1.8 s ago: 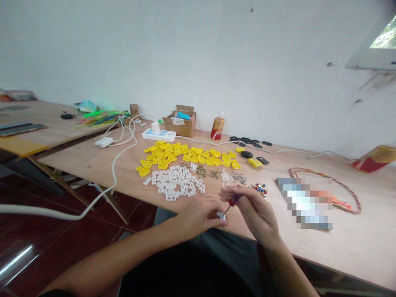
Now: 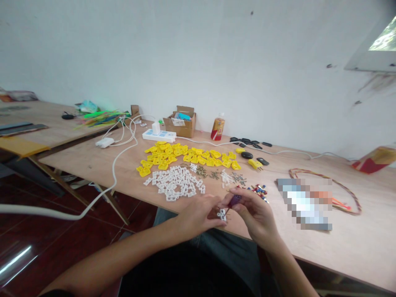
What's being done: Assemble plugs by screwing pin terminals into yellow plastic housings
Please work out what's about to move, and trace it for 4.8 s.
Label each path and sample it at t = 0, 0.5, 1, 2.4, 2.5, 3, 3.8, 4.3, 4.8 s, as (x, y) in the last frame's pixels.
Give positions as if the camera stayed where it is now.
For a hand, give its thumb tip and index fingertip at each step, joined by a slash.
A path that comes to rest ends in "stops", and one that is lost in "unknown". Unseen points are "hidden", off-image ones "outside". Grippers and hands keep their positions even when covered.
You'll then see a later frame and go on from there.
white rectangular plastic plug insert: (222, 215) (221, 215) (221, 215) (214, 215) (217, 214) (218, 214) (216, 210) (216, 210) (213, 213)
left hand: (227, 227)/(223, 211) (226, 228)/(228, 208) (225, 227)/(228, 207) (216, 216)/(225, 202) (217, 216)/(224, 206) (215, 213)/(223, 212) (218, 211)/(226, 202) (220, 212)/(224, 200) (221, 210)/(225, 193)
right hand: (233, 204)/(229, 193) (232, 205)/(232, 194) (233, 208)/(233, 200) (217, 216)/(215, 214) (212, 221)/(216, 214) (212, 214)/(218, 216) (212, 210)/(219, 212) (219, 207)/(213, 207) (215, 214)/(208, 212)

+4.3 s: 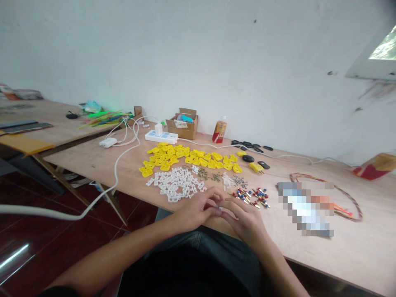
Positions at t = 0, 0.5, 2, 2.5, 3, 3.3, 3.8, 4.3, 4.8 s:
left hand: (222, 214)/(225, 202) (222, 212)/(227, 195) (216, 213)/(224, 208) (213, 207)/(222, 209) (214, 196)/(220, 196) (214, 179)/(222, 179) (213, 172)/(217, 170) (218, 188)/(219, 185) (216, 212)/(221, 212)
right hand: (221, 209)/(215, 208) (217, 215)/(210, 213) (229, 216)/(223, 217) (229, 214)/(228, 215) (227, 216)/(219, 206) (228, 215)/(221, 212) (228, 214)/(224, 215) (226, 217)/(223, 210) (226, 216)/(218, 209)

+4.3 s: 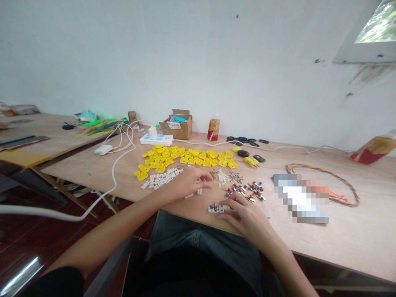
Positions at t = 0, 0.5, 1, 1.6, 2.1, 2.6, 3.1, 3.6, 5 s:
screwdriver with purple-red handle: hidden hidden hidden hidden hidden (233, 216) (233, 216) (256, 193) (238, 210)
left hand: (212, 186)/(213, 183) (211, 210)/(216, 209) (209, 207)/(215, 206) (220, 216)/(220, 202) (214, 215)/(219, 204) (215, 214)/(218, 209) (213, 209)/(218, 205) unknown
right hand: (222, 214)/(219, 207) (221, 213)/(213, 206) (222, 211)/(216, 207) (241, 196)/(237, 195) (223, 211)/(217, 210) (222, 211)/(217, 213) (224, 208)/(217, 207) (243, 187)/(240, 189) (226, 208)/(222, 196)

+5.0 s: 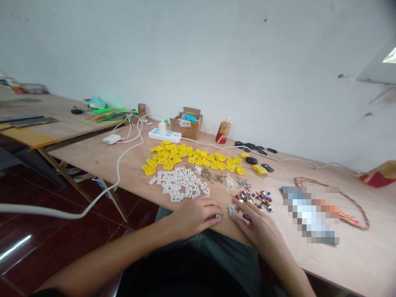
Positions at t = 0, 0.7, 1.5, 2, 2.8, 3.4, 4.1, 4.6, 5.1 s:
screwdriver with purple-red handle: (247, 218) (239, 191) (232, 175) (232, 176) (231, 179) (234, 180) (254, 164) (253, 165) (237, 181)
white rectangular plastic plug insert: (218, 216) (216, 210) hidden hidden hidden (215, 207) stops
small white plastic pin holder: (233, 210) (227, 179) hidden hidden (222, 174) (222, 171) (223, 177) (221, 174) (215, 158)
left hand: (221, 222)/(224, 218) (217, 216)/(222, 212) (217, 216)/(219, 215) (218, 217)/(220, 215) (218, 217)/(220, 215) (226, 178)/(226, 171) (222, 184)/(224, 175) (221, 180)/(223, 172) (217, 163)/(217, 155)
right hand: (235, 214)/(231, 201) (224, 188)/(221, 190) (222, 178)/(219, 174) (224, 176)/(221, 175) (227, 175)/(224, 178) (227, 175)/(225, 179) (252, 161)/(257, 174) (250, 163)/(255, 175) (222, 185)/(227, 184)

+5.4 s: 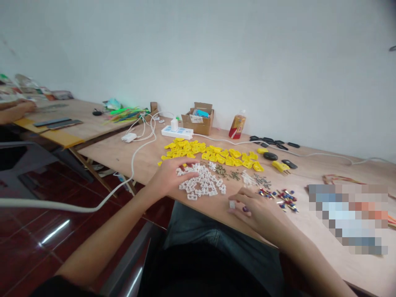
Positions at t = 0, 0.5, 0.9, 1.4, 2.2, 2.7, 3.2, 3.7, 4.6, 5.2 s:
screwdriver with purple-red handle: (246, 210) (223, 211) (206, 211) (218, 213) (243, 216) (242, 206) (327, 165) (325, 171) (318, 195) (278, 188)
white rectangular plastic plug insert: (232, 205) (208, 206) (193, 206) (174, 189) (226, 204) (229, 200) hidden hidden hidden hidden
small white plastic pin holder: (181, 171) (173, 193) (171, 192) (160, 183) hidden hidden hidden hidden hidden hidden
yellow plug body with pins: (281, 167) (281, 167) (281, 167) (281, 167) (281, 167) (281, 167) (281, 167) (278, 165) (249, 214) (249, 219)
yellow plastic housing cover: hidden hidden hidden hidden hidden (280, 162) (280, 162) (279, 161) (252, 208) (250, 212)
left hand: (199, 172)/(200, 162) (172, 198)/(176, 187) (171, 197)/(174, 186) (160, 186)/(161, 178) (211, 213)/(210, 196) (219, 191)/(227, 184) (225, 184)/(230, 184) (234, 185)/(239, 185) (256, 213)/(257, 199) (258, 219)/(257, 211)
right hand: (232, 207)/(230, 203) (212, 206)/(202, 204) (197, 206)/(187, 204) (176, 191)/(174, 192) (225, 204)/(219, 202) (228, 194)/(227, 198) (282, 158)/(287, 156) (282, 163)/(283, 160) (321, 189)/(306, 204) (297, 178)/(283, 199)

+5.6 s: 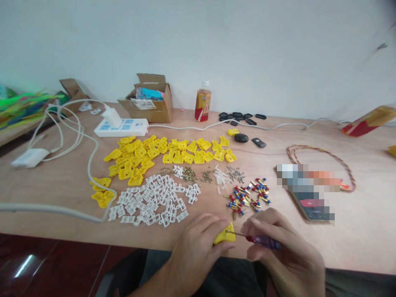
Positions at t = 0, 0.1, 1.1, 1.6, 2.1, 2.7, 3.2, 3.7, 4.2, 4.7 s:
screwdriver with purple-red handle: (255, 239) (254, 244) (248, 244) (244, 233) (242, 244) (247, 240) (263, 235) (277, 231) (274, 223) (273, 216)
yellow plug body with pins: (226, 235) (225, 235) (223, 231) (222, 231) (222, 232) (221, 232) (223, 236) (221, 238) (223, 235) (221, 228)
yellow plastic housing cover: (226, 233) (225, 232) (223, 228) (222, 229) (222, 229) (221, 229) (223, 233) (220, 234) (222, 231) (245, 208)
left hand: (237, 244)/(232, 226) (236, 244)/(231, 226) (227, 241)/(229, 222) (228, 242)/(229, 221) (229, 243)/(226, 228) (228, 242)/(225, 230) (218, 228)/(230, 234) (166, 169)/(171, 168) (215, 237)/(223, 211) (218, 236)/(222, 216)
right hand: (248, 252)/(250, 225) (251, 255)/(261, 226) (255, 248)/(247, 240) (246, 236)/(243, 230) (257, 252)/(247, 253) (255, 252)/(245, 242) unknown

